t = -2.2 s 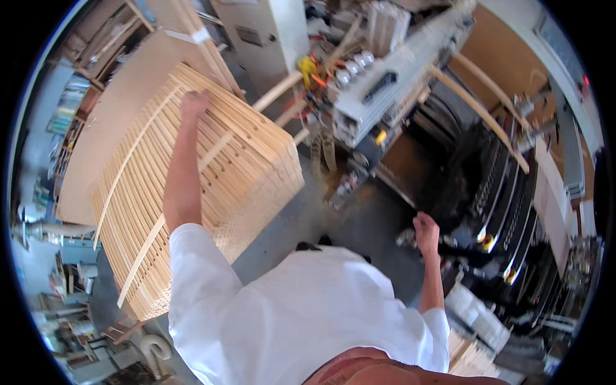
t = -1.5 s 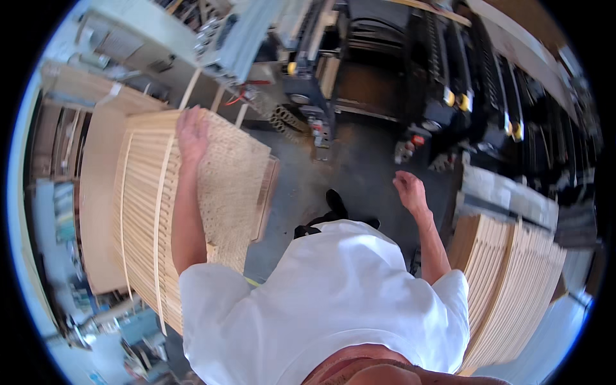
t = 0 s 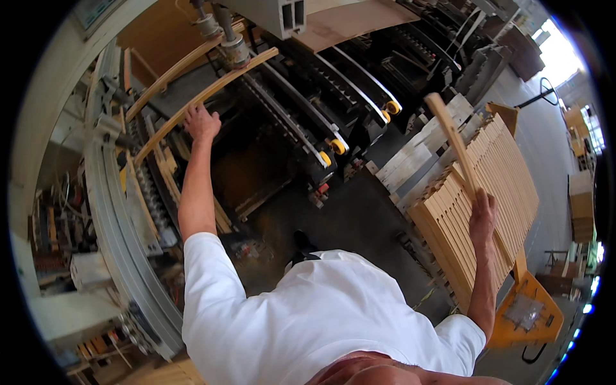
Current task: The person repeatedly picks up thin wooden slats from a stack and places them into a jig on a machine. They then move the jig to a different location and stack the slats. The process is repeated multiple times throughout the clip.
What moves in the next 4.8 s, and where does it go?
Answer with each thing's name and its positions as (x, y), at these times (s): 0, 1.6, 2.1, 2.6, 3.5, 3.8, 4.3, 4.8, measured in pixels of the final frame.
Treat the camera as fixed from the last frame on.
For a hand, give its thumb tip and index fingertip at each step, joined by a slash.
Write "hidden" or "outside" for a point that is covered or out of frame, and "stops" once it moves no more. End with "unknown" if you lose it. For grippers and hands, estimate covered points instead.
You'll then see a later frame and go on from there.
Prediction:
curved wooden slat: (199, 100) (266, 277) (256, 305) outside (171, 370) hidden hidden hidden
curved wooden slat: (475, 183) (196, 102) stops
curved wooden slat: hidden hidden hidden hidden (479, 223) (479, 223) (486, 214) (479, 176)
left hand: (215, 113)/(200, 103) (275, 278)/(262, 279) (281, 328)/(264, 329) outside (163, 375)/(160, 383) (225, 366)/(216, 359) (322, 255)/(319, 250) (264, 182)/(258, 178)
right hand: (476, 204)/(479, 191) (193, 111)/(193, 105) (193, 107)/(191, 103) (182, 152)/(177, 146) (304, 227)/(301, 221) (345, 222)/(339, 212) (480, 212)/(484, 205) (479, 185)/(481, 175)

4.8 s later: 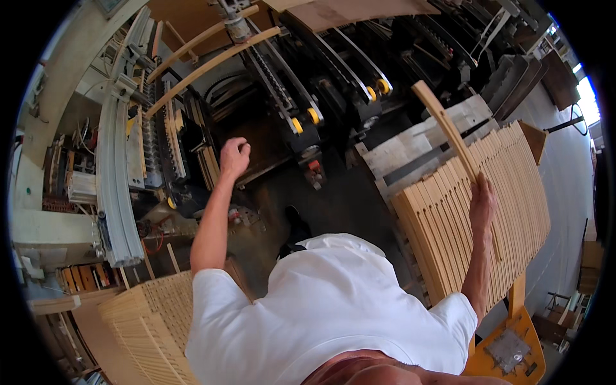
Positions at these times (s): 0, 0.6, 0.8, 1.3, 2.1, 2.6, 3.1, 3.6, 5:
curved wooden slat: (207, 66) (212, 72) (233, 111) (229, 193) (215, 237) (157, 295) (153, 361) (136, 323) hidden
curved wooden slat: (474, 171) (317, 88) (270, 70) (211, 72) (208, 69) (209, 71) (209, 65) stops
left hand: (247, 144)/(244, 140) (218, 79)/(213, 70) (247, 115)/(241, 109) (242, 202)/(236, 194) (231, 248)/(219, 245) (197, 334)/(191, 335) (142, 356)/(150, 360) (124, 320)/(132, 327) (294, 240)/(285, 229)
right hand: (475, 185)/(479, 174) (347, 108)/(336, 89) (299, 81)/(287, 71) (208, 82)/(202, 80) (202, 78)/(200, 75) (201, 80)/(201, 73) (191, 140)/(187, 135) (253, 183)/(251, 176) (433, 253)/(438, 246)

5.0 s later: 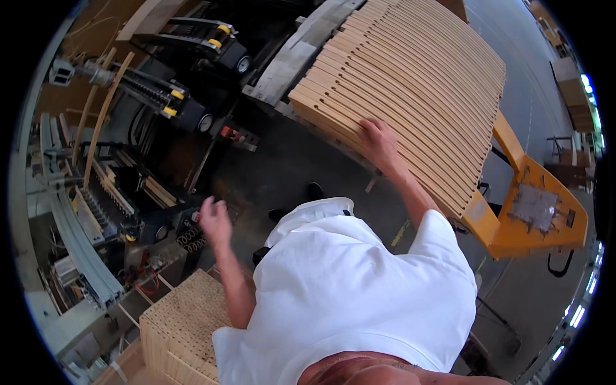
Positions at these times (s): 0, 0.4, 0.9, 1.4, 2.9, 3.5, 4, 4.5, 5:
curved wooden slat: (101, 116) (101, 116) (101, 116) (101, 116) (178, 220) (176, 247) (178, 295) outside (172, 352)
curved wooden slat: (375, 146) (384, 144) (379, 129) (263, 111) (100, 120) (100, 120) (99, 122) stops
left hand: (222, 202)/(213, 197) (282, 172)/(276, 165) (248, 178)/(246, 176) (140, 130)/(136, 128) (182, 218)/(179, 217) (182, 253)/(177, 253) (206, 332)/(200, 333) outside (163, 359)/(174, 358)
right hand: (362, 133)/(363, 123) (393, 160)/(396, 156) (394, 145)/(390, 128) (256, 136)/(258, 127) (102, 125)/(99, 124) (101, 125)/(100, 126) (99, 128)/(97, 126) (116, 201)/(113, 200) (199, 189)/(198, 184)

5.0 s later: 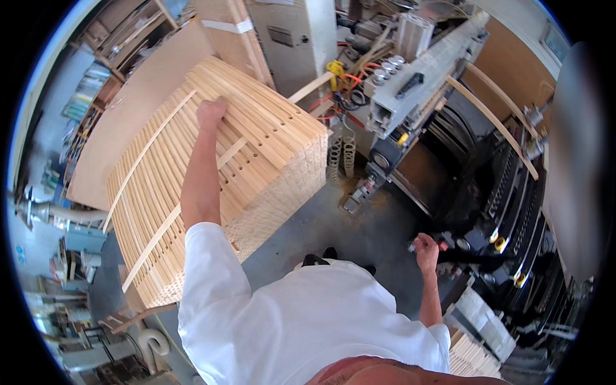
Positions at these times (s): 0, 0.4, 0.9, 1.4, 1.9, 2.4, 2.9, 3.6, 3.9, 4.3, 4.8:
curved wooden slat: (499, 125) (499, 125) (499, 125) (499, 125) (499, 125) (499, 125) (499, 125) (498, 126) (492, 140) (453, 205) (399, 220)
curved wooden slat: hidden hidden hidden (389, 366) (383, 369) (388, 373) (396, 378) (459, 334) (508, 266) (503, 165) (494, 128)
left hand: (223, 98)/(220, 112) (280, 150)/(263, 127) (285, 137)/(274, 117) (435, 320)/(432, 306) (441, 337)/(436, 335) (439, 337)/(435, 335) (432, 290)/(424, 280) (487, 131)/(490, 115) (487, 146)/(491, 140) (448, 218)/(453, 207) (385, 236)/(380, 222)
right hand: (418, 239)/(419, 235) (405, 273)/(407, 269) (414, 331)/(421, 328) (350, 380)/(353, 378) outside outside (391, 379)/(399, 379) (445, 350)/(455, 346) (505, 280)/(512, 272) (504, 163)/(502, 154) (496, 129)/(495, 127)

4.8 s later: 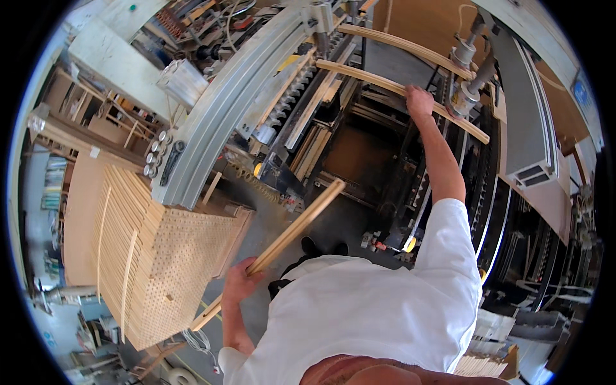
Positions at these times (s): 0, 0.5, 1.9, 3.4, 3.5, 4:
curved wooden slat: (262, 262) (257, 273) (127, 209) hidden hidden hidden
curved wooden slat: hidden hidden hidden (356, 383) (362, 379) (389, 327)
left hand: (262, 275)/(257, 261) (265, 276)/(261, 264) (124, 190)/(127, 199) (324, 297)/(327, 290) (333, 267)/(336, 261) (397, 104)/(402, 84)
right hand: (409, 94)/(409, 92) (400, 87)/(401, 88) (326, 254)/(328, 247) outside/(359, 384) (355, 383)/(364, 381) (380, 342)/(391, 337)

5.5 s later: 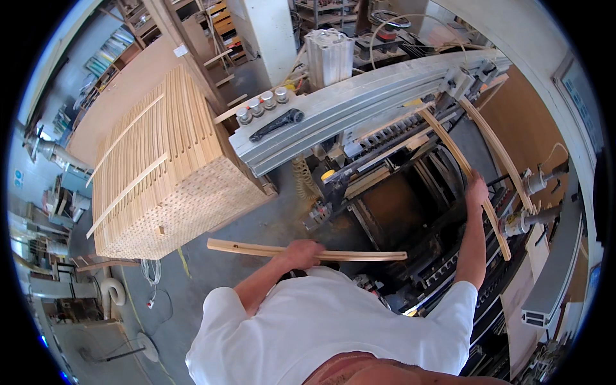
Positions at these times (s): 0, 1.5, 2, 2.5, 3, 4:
curved wooden slat: (306, 254) (132, 224) (139, 164) (167, 131) (154, 136) hidden
left hand: (317, 263)/(320, 253) (125, 265)/(125, 250) (140, 144)/(140, 153) (176, 110)/(177, 115) (205, 180)/(199, 157) (281, 310)/(297, 304)
right hand: (470, 178)/(472, 170) (390, 193)/(393, 185) (295, 271)/(301, 264) (313, 307)/(317, 303) (313, 284)/(318, 280) (284, 383)/outside

